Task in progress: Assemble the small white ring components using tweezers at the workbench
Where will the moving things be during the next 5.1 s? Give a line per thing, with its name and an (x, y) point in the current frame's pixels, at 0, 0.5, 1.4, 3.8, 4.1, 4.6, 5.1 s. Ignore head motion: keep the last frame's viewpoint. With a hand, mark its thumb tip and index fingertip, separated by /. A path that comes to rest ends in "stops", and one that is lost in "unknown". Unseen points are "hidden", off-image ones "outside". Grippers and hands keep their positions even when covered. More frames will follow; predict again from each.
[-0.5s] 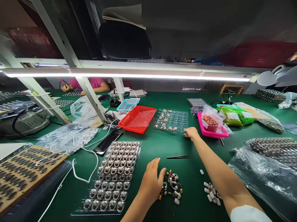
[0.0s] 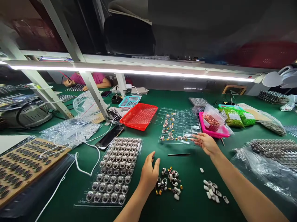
clear plastic tray: (179, 128) (187, 133) (178, 127) (173, 116) (171, 119) stops
pile of white ring components: (169, 183) (169, 183) (169, 183) (169, 183) (169, 183) (176, 178) (177, 176)
left hand: (158, 159)/(155, 152) (159, 156)/(155, 149) (160, 160)/(156, 151) (165, 161)/(163, 162) (156, 158)/(157, 161) (162, 144)/(160, 139) (168, 190)/(164, 169)
right hand: (195, 135)/(196, 133) (212, 136)/(212, 132) (215, 135)/(209, 124) (169, 122)/(168, 124) (182, 158)/(177, 155) (183, 155)/(183, 152) (189, 182)/(183, 175)

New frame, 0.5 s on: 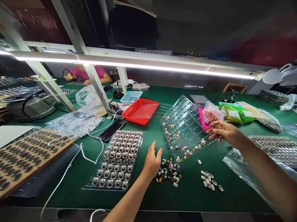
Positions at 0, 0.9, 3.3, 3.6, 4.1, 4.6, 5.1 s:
clear plastic tray: (187, 128) (179, 121) (174, 112) (172, 114) stops
pile of white ring components: (169, 171) (169, 171) (169, 171) (169, 171) (175, 168) (176, 166) (175, 164)
left hand: (160, 149)/(155, 142) (160, 152)/(156, 144) (165, 154)/(163, 154) (157, 150)/(158, 153) (162, 138)/(160, 134) (167, 179)/(164, 161) (175, 187)/(177, 164)
right hand: (211, 131)/(211, 127) (214, 128)/(209, 118) (169, 117)/(169, 120) (182, 151)/(177, 147) (182, 149)/(182, 146) (187, 172)/(182, 166) (187, 181)/(184, 175)

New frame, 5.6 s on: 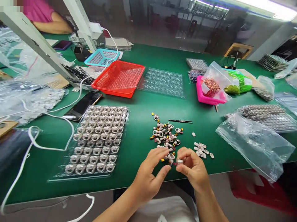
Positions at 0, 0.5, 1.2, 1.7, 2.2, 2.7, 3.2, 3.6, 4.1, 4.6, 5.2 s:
white ring component with yellow tab: (178, 163) (167, 161) (164, 162) (163, 159) (159, 160) (158, 165) (164, 167) (161, 164) (162, 158) (161, 165) (162, 164)
left hand: (167, 166)/(171, 152) (165, 161)/(166, 160) (163, 167)/(162, 158) (163, 166)/(162, 158) (158, 161)/(156, 157) (158, 161)/(158, 160) (163, 169)/(165, 161) (160, 162)/(162, 158) (163, 157)/(163, 154) (165, 165)/(163, 160) (165, 162)/(163, 159)
right hand: (177, 165)/(179, 160) (170, 159)/(169, 156) (172, 158)/(168, 157) (167, 165)/(162, 162) (166, 174)/(160, 169) (165, 166)/(161, 162) (166, 165)/(164, 163) (166, 168)/(161, 161) (166, 163)/(164, 164) (165, 165)/(165, 165) (167, 163)/(166, 164)

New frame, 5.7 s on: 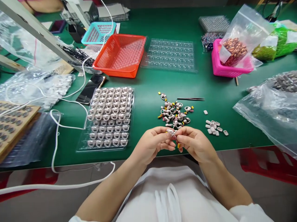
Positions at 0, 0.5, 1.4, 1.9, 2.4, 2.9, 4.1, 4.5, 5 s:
white ring component with yellow tab: (173, 134) (172, 136) (169, 141) (169, 143) (172, 145) (176, 137) (172, 141) (170, 140) (171, 142)
left hand: (175, 133)/(174, 132) (176, 135)/(176, 133) (178, 141)/(174, 141) (176, 144)/(171, 141) (178, 150)/(170, 143) (178, 144)/(176, 137) (170, 144)/(173, 143) (169, 143)/(170, 142) (170, 146)/(172, 144)
right hand: (177, 137)/(177, 137) (177, 135)/(177, 136) (177, 145)/(171, 144) (174, 144)/(171, 147) (177, 149)/(175, 153) (176, 141)/(176, 142) (173, 140)/(172, 144) (175, 143)/(170, 144) (173, 143)/(172, 146)

